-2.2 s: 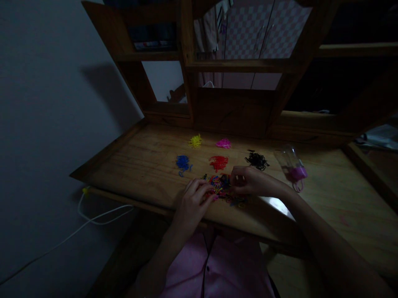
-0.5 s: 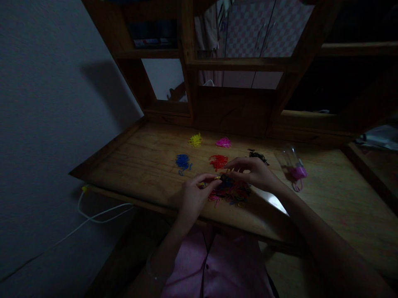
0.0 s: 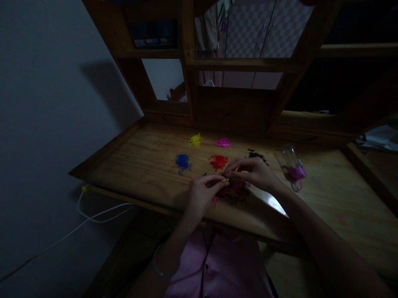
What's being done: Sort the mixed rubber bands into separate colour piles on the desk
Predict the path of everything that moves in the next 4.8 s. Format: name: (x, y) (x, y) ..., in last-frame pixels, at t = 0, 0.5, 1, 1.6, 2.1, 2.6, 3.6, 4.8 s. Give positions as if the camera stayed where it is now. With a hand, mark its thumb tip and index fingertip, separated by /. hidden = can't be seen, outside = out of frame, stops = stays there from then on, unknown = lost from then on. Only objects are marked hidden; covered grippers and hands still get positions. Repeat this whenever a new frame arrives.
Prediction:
yellow rubber band: (226, 180) (227, 179) (220, 174) (193, 163) (195, 137) hidden hidden hidden
left hand: (229, 183)/(227, 180) (226, 186)/(225, 185) (223, 178)/(221, 175) (195, 165)/(194, 162) (194, 138)/(196, 137) (197, 149)/(198, 146) (202, 185)/(208, 177) (208, 181)/(209, 179)
right hand: (230, 175)/(227, 174) (234, 168)/(232, 166) (227, 177)/(222, 175) (230, 167)/(223, 170) (241, 156)/(236, 159) (244, 153)/(238, 157) (232, 178)/(223, 177) (234, 178)/(229, 177)

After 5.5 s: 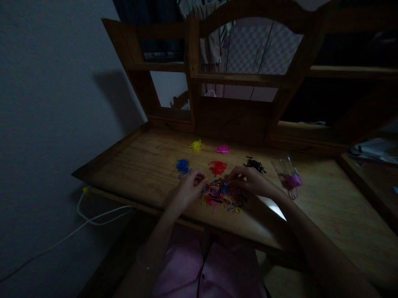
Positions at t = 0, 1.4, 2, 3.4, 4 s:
yellow rubber band: (208, 181) (221, 181) stops
left hand: (208, 180)/(207, 180) (220, 181)/(217, 179) (216, 178)/(213, 177) (222, 186)/(222, 182) (220, 183)/(217, 184)
right hand: (233, 182)/(229, 183) (226, 185)/(225, 185) (225, 183)/(226, 184) (224, 183)/(227, 183) (224, 186)/(222, 186)

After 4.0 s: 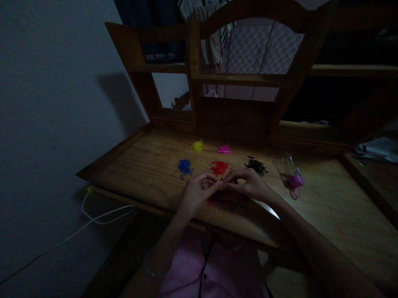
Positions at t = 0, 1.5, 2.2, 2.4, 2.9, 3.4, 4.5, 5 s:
yellow rubber band: (221, 178) (201, 144) hidden hidden hidden hidden hidden hidden
left hand: (222, 183)/(218, 183) (203, 155)/(202, 155) (204, 193)/(206, 192) (205, 192)/(208, 190) (207, 195)/(209, 188) (208, 194)/(206, 195) (206, 191)/(205, 189) (196, 194)/(201, 188)
right hand: (225, 186)/(223, 186) (235, 171)/(233, 176) (238, 177)/(233, 178) (238, 184)/(234, 182) (235, 188)/(233, 188) (233, 187)/(231, 184) (232, 182)/(230, 179) (234, 200)/(231, 199)

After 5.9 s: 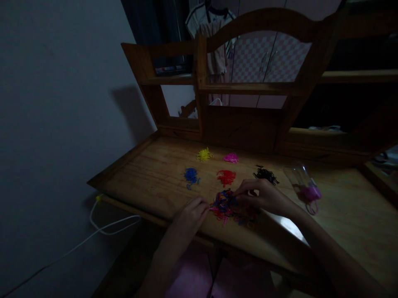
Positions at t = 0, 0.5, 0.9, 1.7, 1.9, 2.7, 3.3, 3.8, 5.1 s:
pink rubber band: (211, 209) (208, 210) (219, 198) (228, 196) (227, 187) (232, 157) hidden hidden hidden
blue rubber band: hidden hidden hidden hidden hidden hidden hidden (233, 200) (242, 192)
left hand: (207, 211)/(214, 213) (204, 206)/(211, 205) (216, 200)/(221, 199) (225, 203)/(232, 194) (212, 205)/(219, 199) (189, 208)/(194, 205) (208, 204)/(212, 200) (215, 206)/(217, 200) (218, 201)/(217, 201)
right hand: (239, 198)/(234, 198) (240, 192)/(233, 190) (235, 191)/(231, 189) (232, 198)/(226, 194) (230, 185)/(227, 185) (235, 148)/(233, 147) (272, 165)/(265, 164) (243, 201)/(232, 198) (246, 193)/(242, 192)

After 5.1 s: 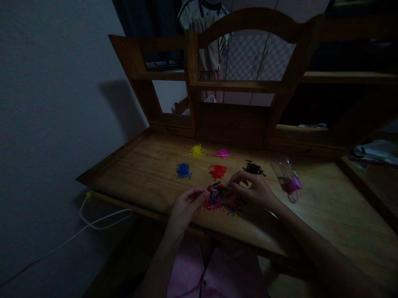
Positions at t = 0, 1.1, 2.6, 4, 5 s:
blue rubber band: (230, 184) (188, 165) hidden hidden hidden
left hand: (208, 193)/(207, 194) (199, 231)/(205, 230) (196, 189)/(198, 181) (202, 193)/(204, 193) (206, 193)/(210, 189)
right hand: (234, 184)/(231, 184) (196, 166)/(195, 168) (239, 183)/(236, 186) (225, 181)/(225, 182) (226, 180)/(226, 180)

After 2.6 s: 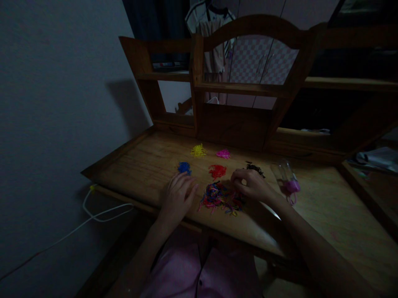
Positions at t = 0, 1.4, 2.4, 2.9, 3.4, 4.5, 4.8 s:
left hand: (196, 187)/(198, 180) (202, 191)/(204, 192) (206, 191)/(210, 188) (204, 187)/(206, 186) (203, 183)/(202, 188) (204, 180)/(206, 182) (206, 182)/(208, 182)
right hand: (238, 183)/(235, 185) (224, 180)/(224, 181) (226, 179)/(226, 180) (226, 179)/(226, 180) (226, 179)/(226, 179) stops

